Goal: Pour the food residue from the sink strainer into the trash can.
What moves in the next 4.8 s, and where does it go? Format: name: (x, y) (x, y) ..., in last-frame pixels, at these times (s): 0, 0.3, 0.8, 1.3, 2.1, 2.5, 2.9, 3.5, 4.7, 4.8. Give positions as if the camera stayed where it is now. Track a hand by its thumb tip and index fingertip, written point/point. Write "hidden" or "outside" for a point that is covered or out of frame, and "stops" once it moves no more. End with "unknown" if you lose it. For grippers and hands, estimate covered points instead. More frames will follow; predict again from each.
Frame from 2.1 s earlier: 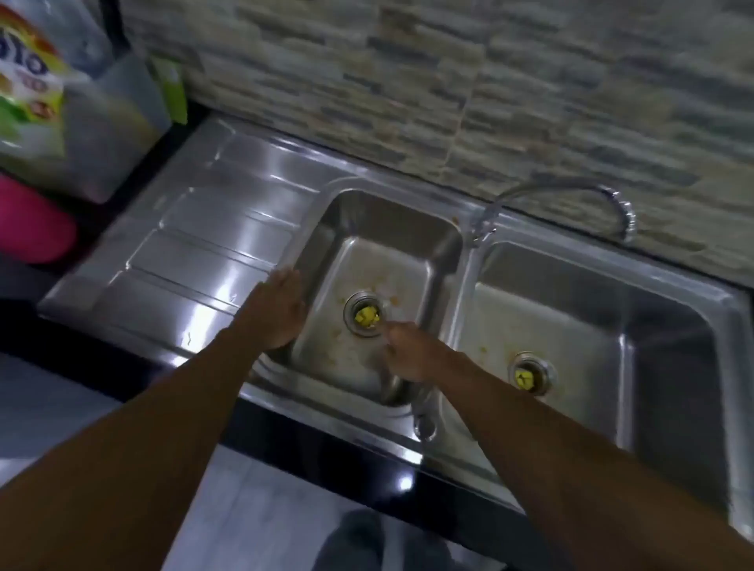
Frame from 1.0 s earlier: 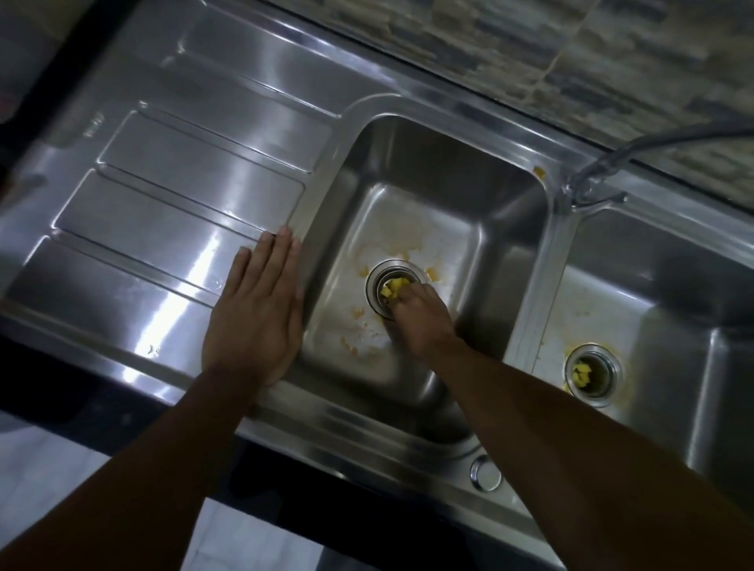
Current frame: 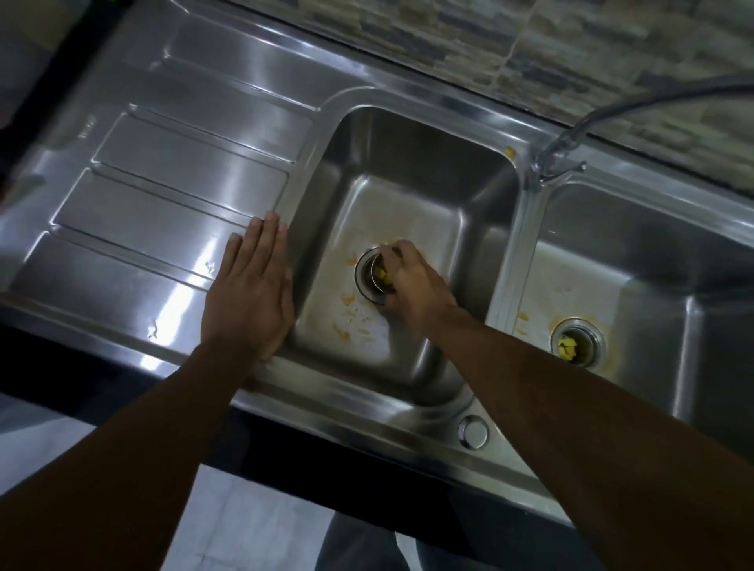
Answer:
metal sink strainer cup: (386, 273) (432, 253) (582, 317) (527, 367) (517, 373) stops
metal sink strainer cup: (574, 346) (574, 346) (574, 346) (574, 346) (574, 346) (574, 346) (576, 345) (572, 343) (607, 401) (606, 400)
left hand: (288, 271)/(279, 227) (339, 279)/(321, 230) (532, 332)/(528, 280) (537, 327)/(530, 281) (538, 325)/(532, 281) (542, 317)/(531, 272) (539, 316)/(532, 273) (539, 316)/(531, 273) (539, 323)/(536, 275) (537, 322)/(535, 275)
right hand: (391, 303)/(383, 246) (425, 291)/(439, 221) (583, 352)/(609, 288) (532, 396)/(539, 341) (530, 387)/(540, 342) (577, 377)/(578, 355) (573, 370)/(573, 359) (572, 372)/(577, 368) (616, 430)/(621, 384) (615, 429)/(621, 384)

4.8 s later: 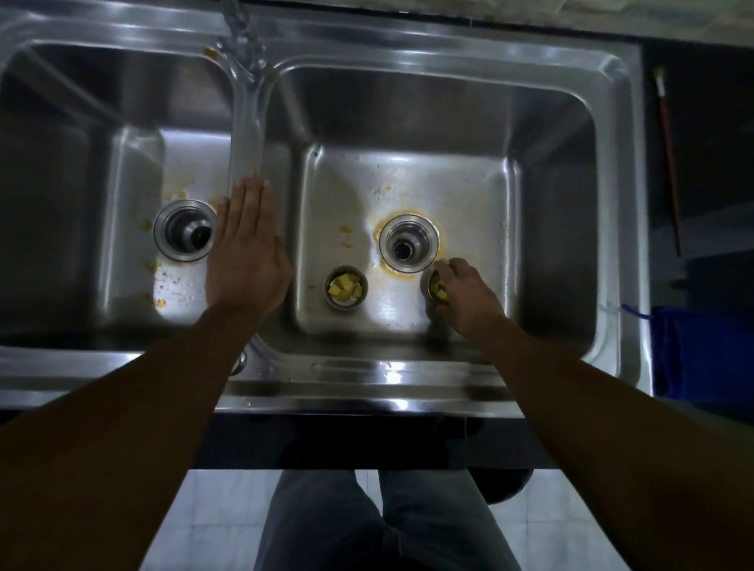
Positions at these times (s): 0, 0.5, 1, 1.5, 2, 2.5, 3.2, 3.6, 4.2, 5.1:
metal sink strainer cup: (345, 287) (345, 287) (345, 287) (345, 287) (345, 287) (345, 287) (345, 287) (351, 287) (359, 285) (663, 449)
thin red paintbrush: (669, 161) (669, 161) (669, 161) (669, 161) (677, 157) (668, 158) (471, 296) (424, 318) (433, 322) outside
left hand: (273, 233)/(262, 184) (272, 232)/(260, 183) (363, 285)/(364, 241) (489, 343)/(484, 301) (486, 342)/(487, 305) (484, 340)/(484, 303) (340, 316)/(325, 260) (346, 320)/(349, 258) (367, 322)/(355, 264) (662, 518)/(700, 427)
right hand: (436, 311)/(439, 267) (439, 293)/(441, 251) (485, 284)/(488, 243) (644, 219)/(680, 160) (685, 189)/(674, 173) (663, 182)/(661, 157) (438, 264)/(422, 278) (403, 294)/(401, 281) (420, 302)/(413, 284) (720, 546)/(738, 529)

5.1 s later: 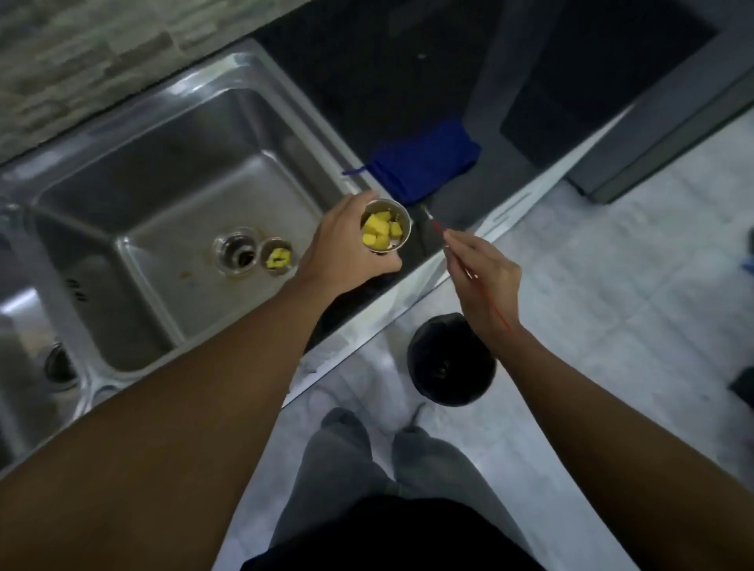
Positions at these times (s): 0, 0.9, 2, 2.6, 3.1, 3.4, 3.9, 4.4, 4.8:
metal sink strainer cup: (384, 226) (474, 332) (453, 350) stops
thin red paintbrush: (468, 271) (552, 375) (504, 376) (501, 369) stops
left hand: (399, 260)/(380, 196) (475, 354)/(472, 317) (450, 366)/(456, 337) (450, 365)/(453, 339) (450, 366)/(452, 340) (449, 365)/(451, 339) (450, 365)/(449, 340) (448, 364)/(449, 338) (444, 361)/(449, 329)
right hand: (456, 251)/(452, 234) (530, 350)/(533, 343) (477, 363)/(478, 357) (476, 358)/(475, 354) (477, 360)/(476, 356) (483, 363)/(483, 359) (472, 356)/(472, 351) (470, 358)/(471, 352) (477, 360)/(477, 355)

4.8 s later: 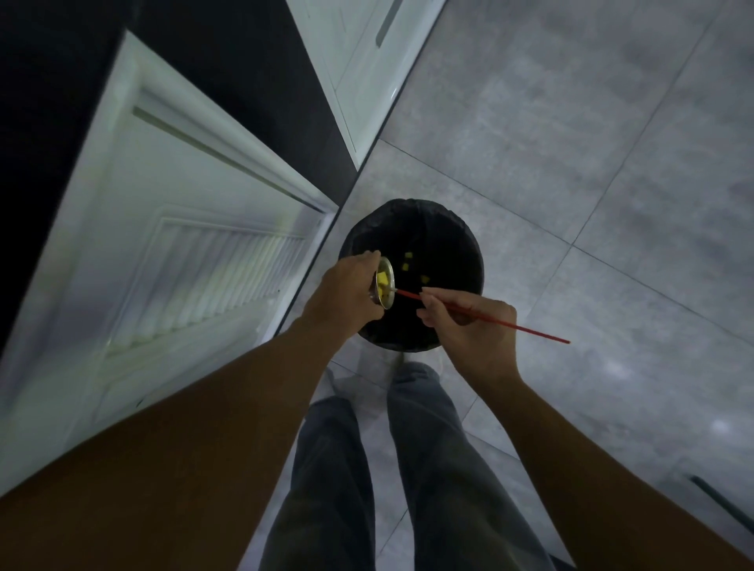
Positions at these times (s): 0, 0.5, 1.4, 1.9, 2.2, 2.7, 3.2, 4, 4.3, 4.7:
metal sink strainer cup: (383, 283) (388, 286) (392, 286) (395, 284) (394, 284) (389, 281) (388, 280) (372, 340) hidden hidden
thin red paintbrush: (477, 314) (488, 318) (469, 317) (470, 316) (474, 317) (478, 317) (474, 318) (514, 358) (457, 518) hidden
left hand: (381, 309)/(373, 247) (385, 310)/(380, 257) (389, 312)/(385, 265) (398, 308)/(392, 269) (399, 311)/(392, 266) (396, 310)/(386, 264) (393, 311)/(385, 268) (393, 377)/(368, 274) (208, 560)/(18, 338) unknown
right hand: (429, 299)/(428, 288) (442, 304)/(442, 292) (431, 303)/(430, 292) (425, 298)/(422, 288) (427, 301)/(423, 290) (437, 296)/(437, 282) (437, 303)/(437, 291) (474, 331)/(469, 313) (379, 449)/(358, 351) unknown

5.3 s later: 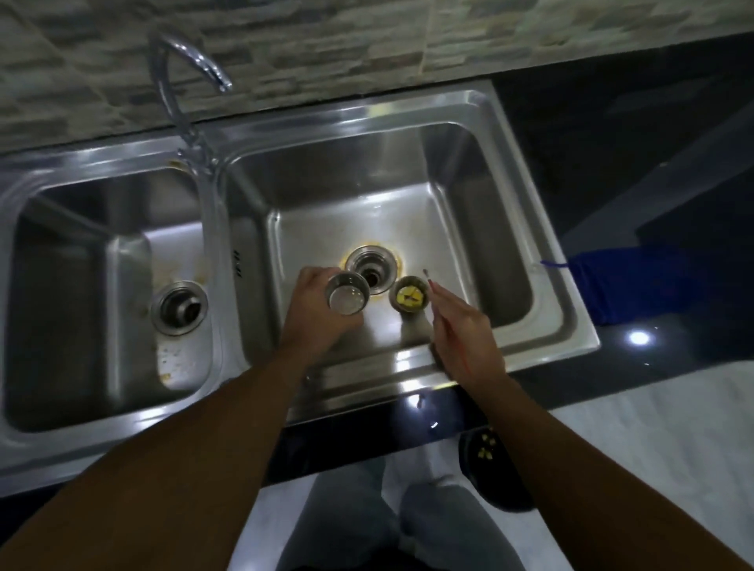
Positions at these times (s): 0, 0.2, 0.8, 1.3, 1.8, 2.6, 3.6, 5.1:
metal sink strainer cup: (346, 294) (337, 302) (337, 308) (342, 308) (331, 310) (331, 310) (331, 310) hidden
metal sink strainer cup: (409, 295) (409, 295) (409, 295) (409, 295) (410, 294) (392, 290) (637, 454) (553, 468)
thin red paintbrush: (449, 328) (439, 321) (439, 329) (440, 331) (446, 320) (451, 324) outside (604, 551)
left hand: (356, 321)/(342, 279) (350, 323)/(337, 285) (352, 331)/(328, 295) (363, 328)/(324, 278) (411, 320)/(398, 271) (403, 312)/(389, 269) (645, 490)/(642, 429) (543, 486)/(561, 451)
right hand: (439, 305)/(427, 283) (435, 312)/(422, 289) (431, 317)/(415, 299) (428, 320)/(416, 300) (434, 314)/(429, 296) (441, 305)/(433, 286) (717, 547)/(719, 529) (588, 517)/(587, 506)

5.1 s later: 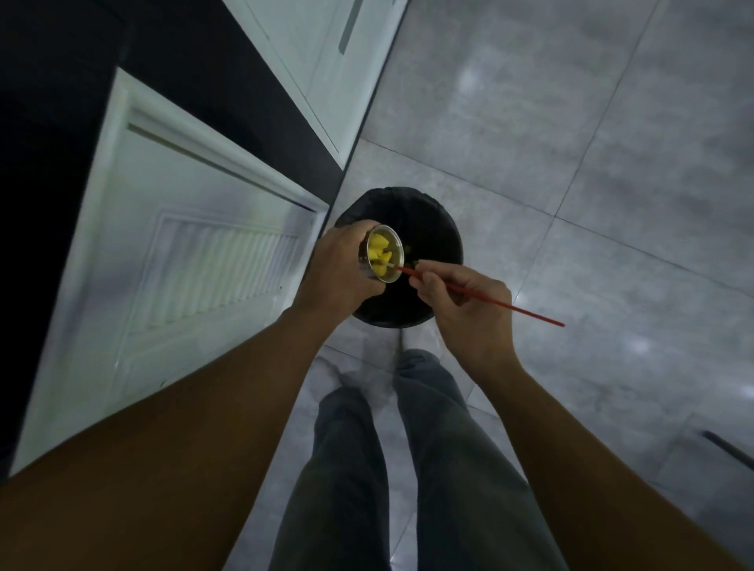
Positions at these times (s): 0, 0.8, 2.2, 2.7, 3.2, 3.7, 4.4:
metal sink strainer cup: (382, 253) (387, 258) (376, 261) (371, 258) (372, 260) (371, 265) (365, 267)
thin red paintbrush: (475, 294) (483, 309) (472, 304) (470, 306) (454, 301) (445, 297) (464, 296)
left hand: (387, 285)/(372, 224) (389, 287)/(379, 231) (380, 290)/(370, 236) (377, 286)/(364, 230) (378, 288)/(368, 235) (377, 294)/(369, 240) (374, 296)/(366, 243)
right hand: (427, 278)/(420, 265) (439, 281)/(438, 267) (428, 286)/(423, 274) (429, 287)/(426, 275) (418, 282)/(414, 270) (406, 280)/(399, 270) (421, 279)/(417, 269)

